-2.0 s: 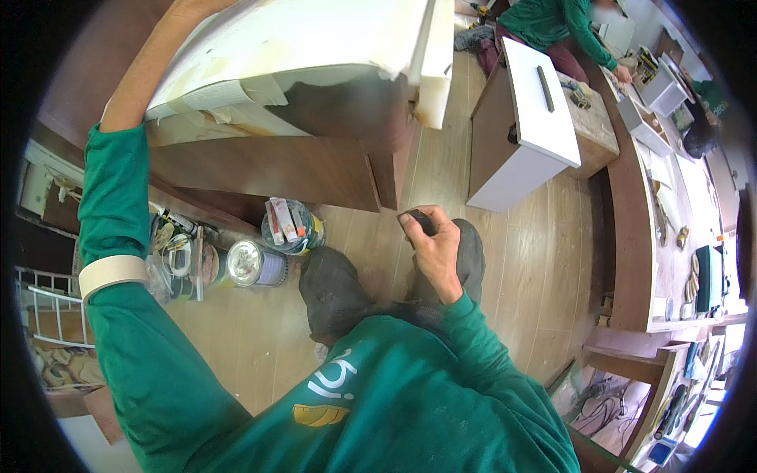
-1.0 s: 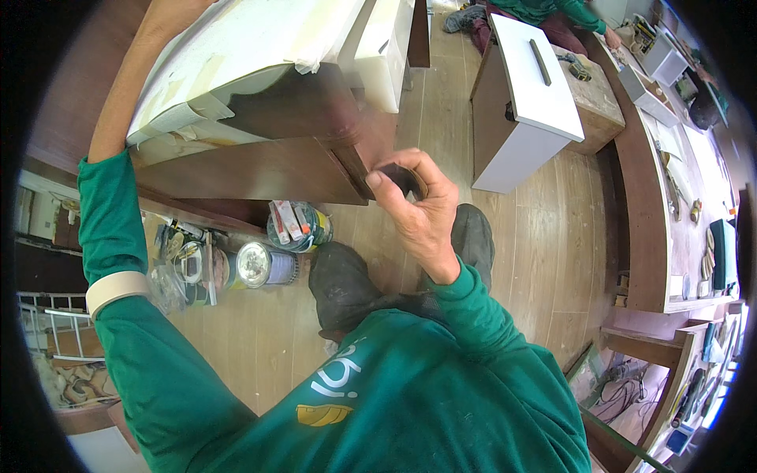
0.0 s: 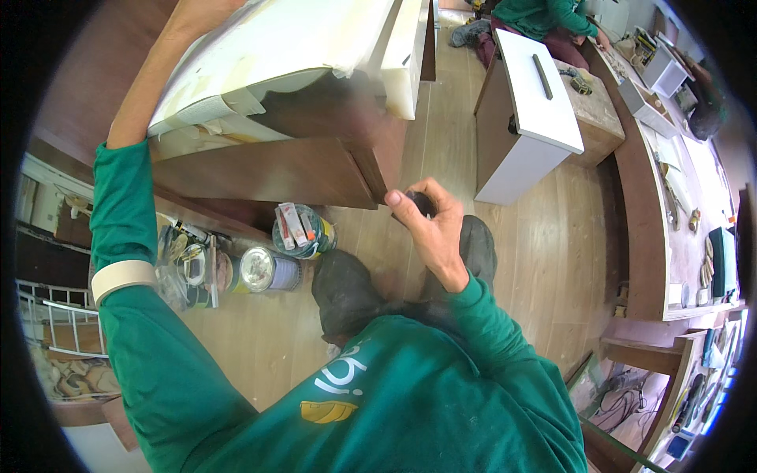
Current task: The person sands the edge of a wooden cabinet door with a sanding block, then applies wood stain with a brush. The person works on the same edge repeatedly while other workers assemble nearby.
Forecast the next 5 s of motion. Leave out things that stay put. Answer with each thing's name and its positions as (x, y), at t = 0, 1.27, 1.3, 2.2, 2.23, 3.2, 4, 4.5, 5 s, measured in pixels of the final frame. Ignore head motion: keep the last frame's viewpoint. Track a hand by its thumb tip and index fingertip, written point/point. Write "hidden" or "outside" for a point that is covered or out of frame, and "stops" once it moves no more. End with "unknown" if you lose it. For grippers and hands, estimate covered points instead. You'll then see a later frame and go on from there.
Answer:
dark folded sandpaper: (419, 205) (412, 251) (417, 249) (470, 244) (465, 243) (469, 192) (402, 234) (358, 255) (403, 241)
left hand: outside outside outside outside (121, 17)/(124, 5) (329, 300)/(323, 292) (336, 300)/(332, 295) (323, 313)/(321, 313) (332, 344)/(326, 344)
right hand: (388, 198)/(403, 206) (387, 243)/(400, 220) (394, 241)/(405, 225) (448, 228)/(449, 230) (448, 229)/(449, 230) (454, 182)/(452, 191) (381, 233)/(389, 234) (347, 263)/(349, 250) (389, 252)/(390, 243)

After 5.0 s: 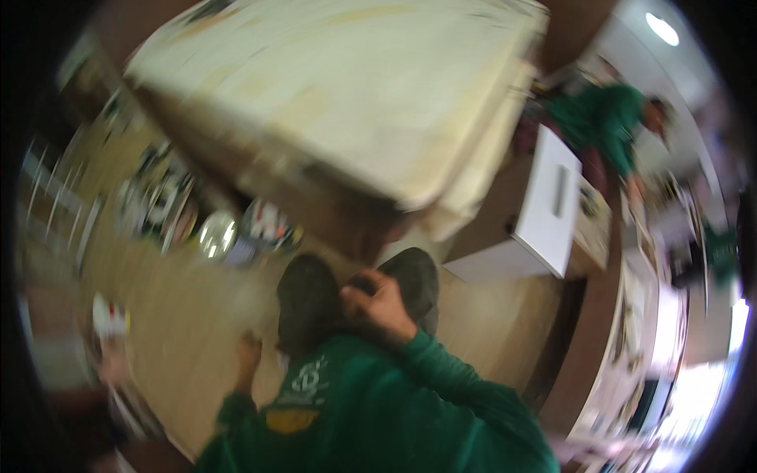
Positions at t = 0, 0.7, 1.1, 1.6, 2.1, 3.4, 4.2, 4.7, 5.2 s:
dark folded sandpaper: (362, 285) (369, 279) (369, 281) (347, 291) (344, 293) (326, 292) (292, 270) (278, 264) (311, 256)
left hand: (257, 336)/(251, 332) (274, 338)/(275, 335) (236, 303)/(240, 302) (287, 353)/(290, 352) (316, 380)/(317, 385) (324, 292)/(331, 283) (286, 257)/(293, 241) (302, 262)/(296, 249) (357, 250)/(328, 251)
right hand: (345, 290)/(349, 280) (363, 283)/(356, 269) (363, 287)/(360, 276) (342, 290)/(337, 282) (335, 289)/(330, 282) (340, 295)/(337, 278) (348, 301)/(358, 257) (360, 292)/(359, 274) (408, 274)/(406, 263)

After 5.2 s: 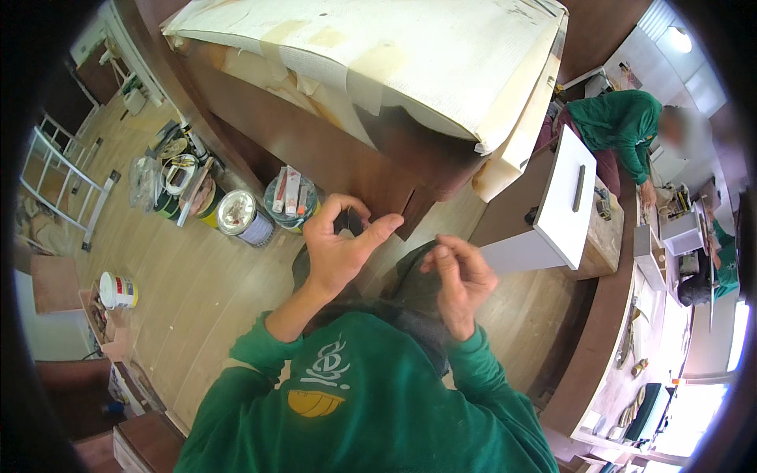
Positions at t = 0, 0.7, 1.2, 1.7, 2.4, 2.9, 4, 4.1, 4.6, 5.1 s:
dark folded sandpaper: (348, 221) (331, 228) (343, 208) (321, 206) (333, 224) (324, 213) (336, 221) (334, 221) (344, 232) (336, 231)
left hand: (394, 218)/(365, 218) (355, 233)/(348, 214) (386, 209)/(361, 193) (356, 197)/(338, 196) (364, 222)/(346, 217) (356, 201)/(340, 207) (366, 209)/(349, 206) (365, 209)/(349, 205) (368, 221)/(353, 218) (367, 217)/(349, 215)
right hand: (440, 248)/(438, 237) (398, 256)/(407, 225) (381, 266)/(392, 234) (455, 249)/(480, 223) (612, 212)/(632, 214) (449, 249)/(457, 240) (425, 270)/(434, 259) stops

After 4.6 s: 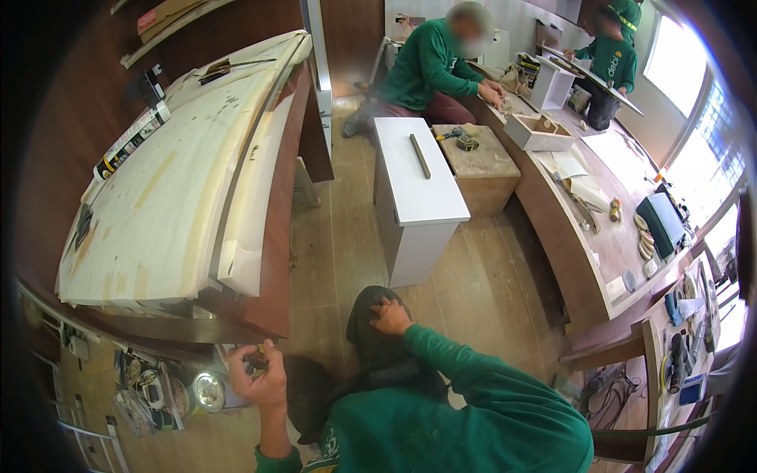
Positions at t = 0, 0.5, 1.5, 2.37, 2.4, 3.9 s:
dark folded sandpaper: (255, 362) (251, 365) (270, 354) (265, 363) (264, 365) (237, 347)
left hand: (265, 342)/(253, 348) (262, 339)/(250, 347) (278, 336)/(265, 345) (282, 342)/(267, 351) (281, 345)/(267, 353) (249, 326)/(241, 327)

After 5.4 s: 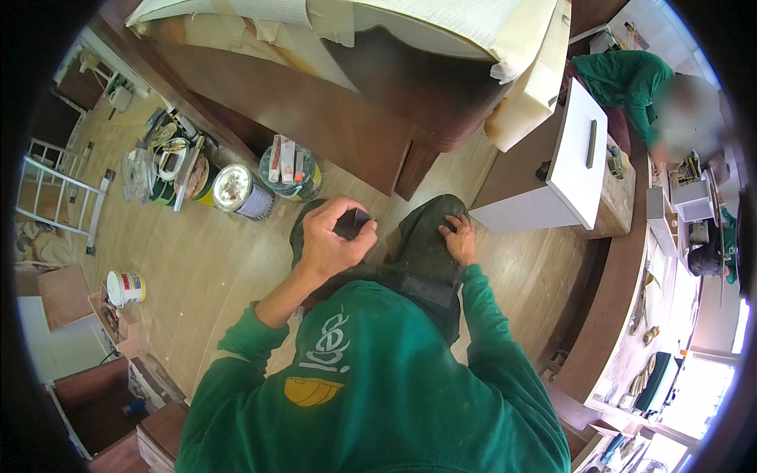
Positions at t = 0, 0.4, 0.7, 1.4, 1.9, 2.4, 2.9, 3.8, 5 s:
dark folded sandpaper: (351, 222) (356, 200) (349, 209) hidden hidden outside outside stops
left hand: (373, 218)/(361, 215) (394, 192)/(365, 193) (379, 206)/(351, 203) unknown

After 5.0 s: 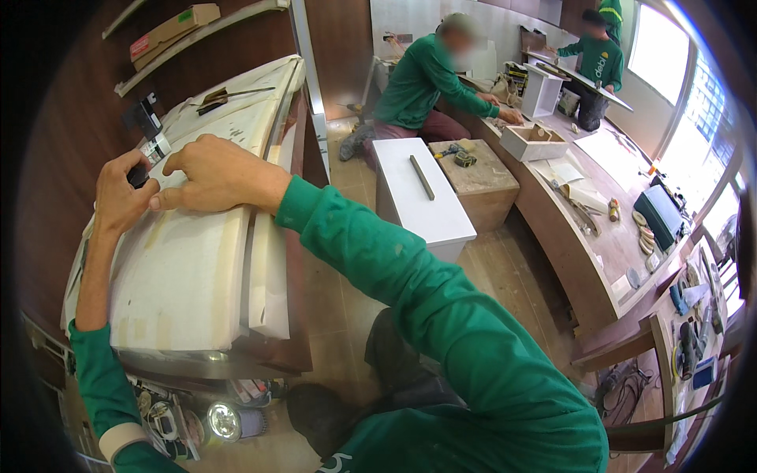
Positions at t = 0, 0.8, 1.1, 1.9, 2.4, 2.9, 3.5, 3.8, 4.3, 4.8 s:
left hand: (150, 181)/(140, 171) (129, 180)/(130, 170) (132, 180)/(135, 171) (150, 183)/(151, 173) (145, 189)/(139, 181) (137, 195)/(132, 187) (153, 187)/(146, 179) (153, 186)/(146, 178) (149, 182)/(142, 175) (146, 183)/(139, 177)
right hand: (159, 211)/(177, 171) (168, 213)/(177, 177) (168, 213)/(176, 176) (171, 208)/(181, 173) (170, 213)/(179, 175) (166, 219)/(174, 181) (173, 210)/(187, 178) stops

